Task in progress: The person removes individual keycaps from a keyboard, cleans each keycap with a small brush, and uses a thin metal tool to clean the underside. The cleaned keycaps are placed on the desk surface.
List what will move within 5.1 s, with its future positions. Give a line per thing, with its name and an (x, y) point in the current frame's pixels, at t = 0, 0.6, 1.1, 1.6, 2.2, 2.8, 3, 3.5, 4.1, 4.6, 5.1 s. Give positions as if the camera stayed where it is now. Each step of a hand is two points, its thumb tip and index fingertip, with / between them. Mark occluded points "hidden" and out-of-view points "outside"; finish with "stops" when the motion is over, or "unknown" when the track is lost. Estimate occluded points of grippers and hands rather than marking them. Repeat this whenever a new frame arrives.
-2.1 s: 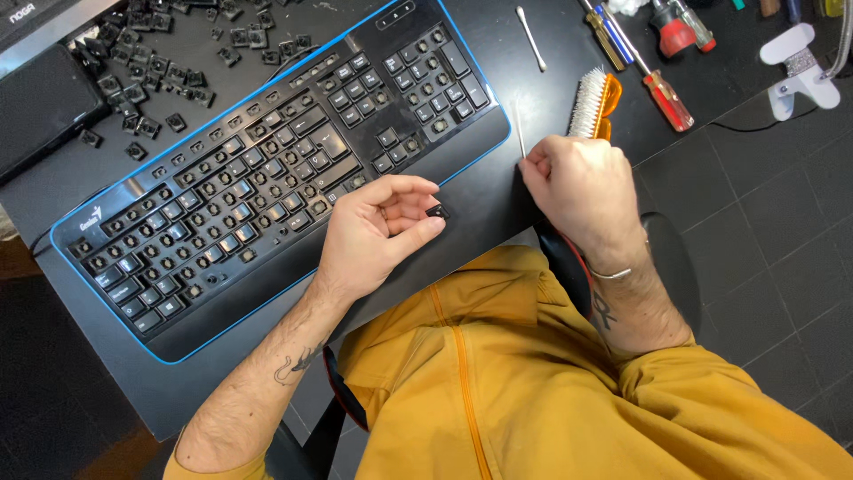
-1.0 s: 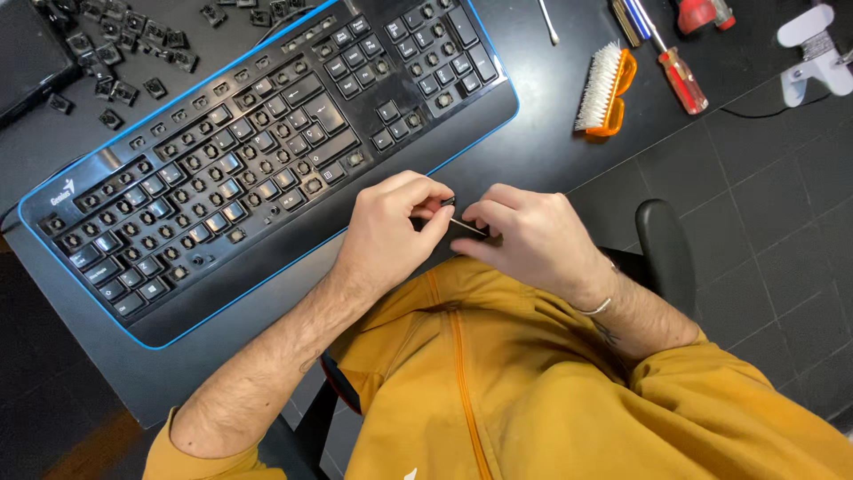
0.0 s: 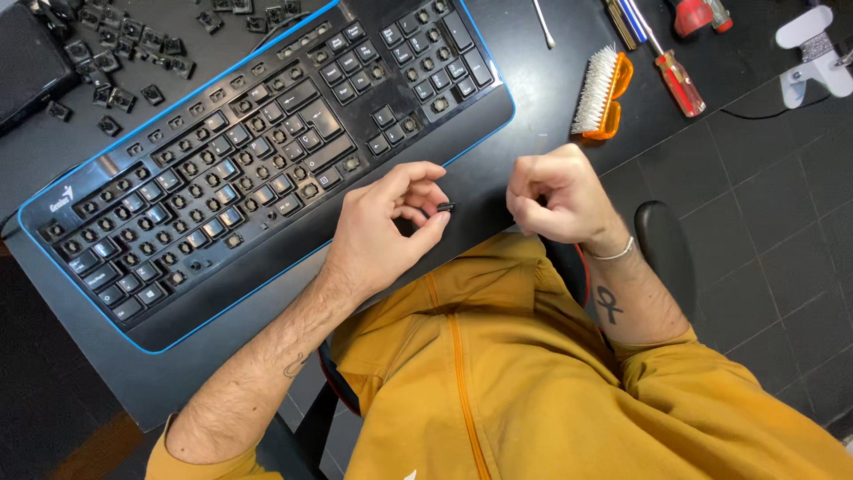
thin metal pick: (491, 207) (520, 213) (507, 220) stops
left hand: (442, 218)/(443, 171) (445, 219)/(455, 202) (446, 219)/(455, 203) (446, 217)/(457, 206) (446, 217)/(458, 206) (444, 211)/(460, 203) (445, 214)/(457, 198) (445, 211)/(457, 205) stops
right hand: (505, 203)/(522, 219) (475, 207)/(485, 215) (470, 214)/(478, 219) (469, 212)/(476, 217) (470, 216)/(479, 221) stops

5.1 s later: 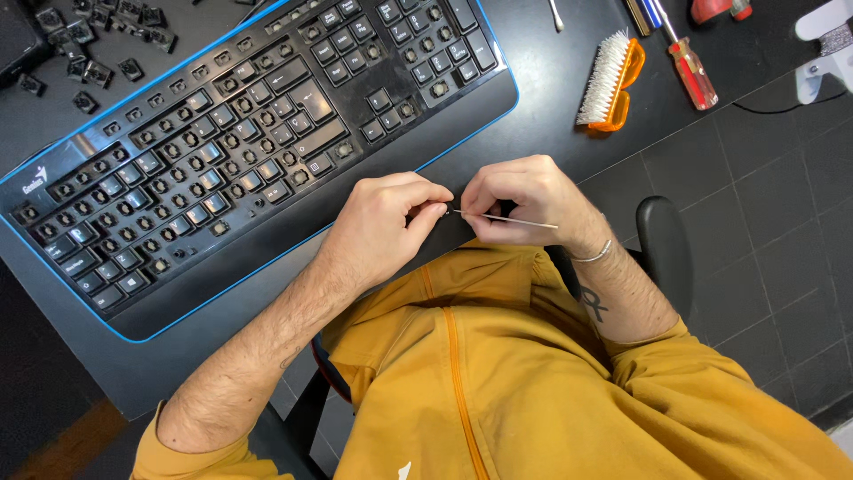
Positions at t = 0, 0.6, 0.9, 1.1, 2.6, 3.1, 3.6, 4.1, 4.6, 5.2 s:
thin metal pick: (505, 219) (506, 219) (508, 220) (505, 221) (505, 219) (505, 222) (505, 221) (505, 219) (505, 221) (532, 213)

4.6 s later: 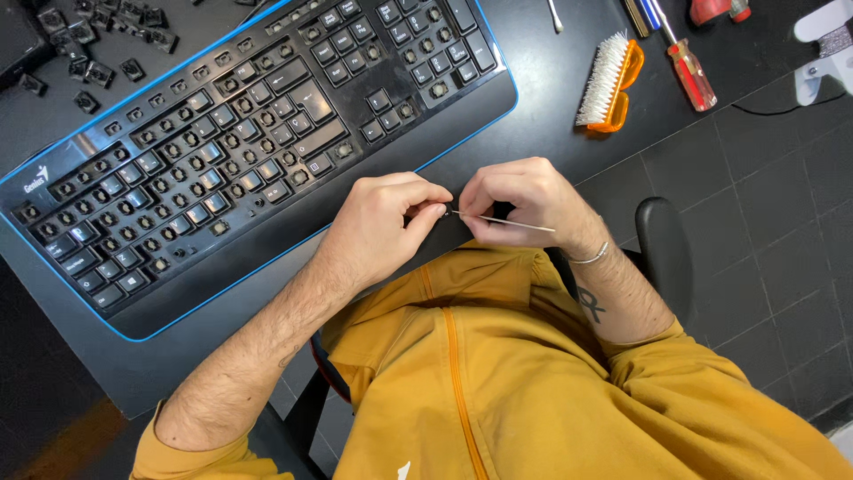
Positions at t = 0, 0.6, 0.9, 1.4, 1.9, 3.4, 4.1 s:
thin metal pick: (504, 221) (531, 214) (524, 215) (512, 218) (509, 220) (503, 227) (504, 225)

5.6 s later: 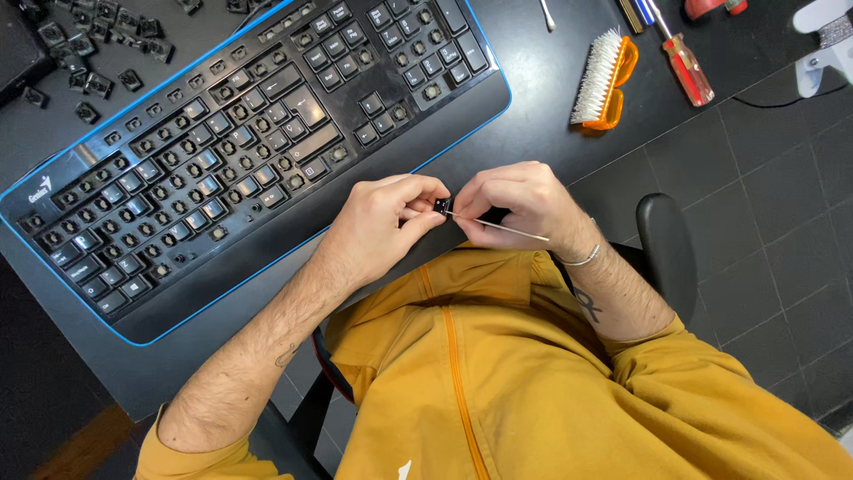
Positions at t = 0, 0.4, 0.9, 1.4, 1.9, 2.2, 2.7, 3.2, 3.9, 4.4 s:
thin metal pick: (498, 227) (498, 227) (496, 226) (500, 226) (499, 227) (498, 228) (497, 230) (515, 219) (506, 224) (501, 225)

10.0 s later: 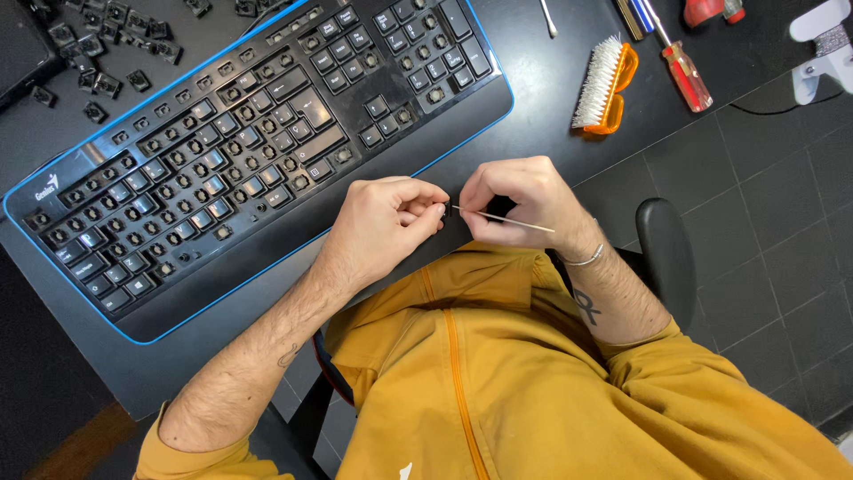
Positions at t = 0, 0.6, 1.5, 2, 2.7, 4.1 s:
thin metal pick: (504, 219) (498, 218) (544, 118) stops
orange brush with white bristles: (604, 87) (604, 87) (604, 87) (615, 71) (470, 198) (466, 198)
left hand: (436, 209)/(447, 199) (437, 210)/(447, 200) (443, 219)/(446, 199) (442, 211)/(446, 190) (448, 222)/(445, 196) (441, 221)/(439, 195)
right hand: (463, 209)/(472, 215) (460, 208)/(468, 212) (593, 95)/(618, 132) (609, 96)/(657, 42) (457, 210)/(481, 204) (452, 202)/(477, 203)

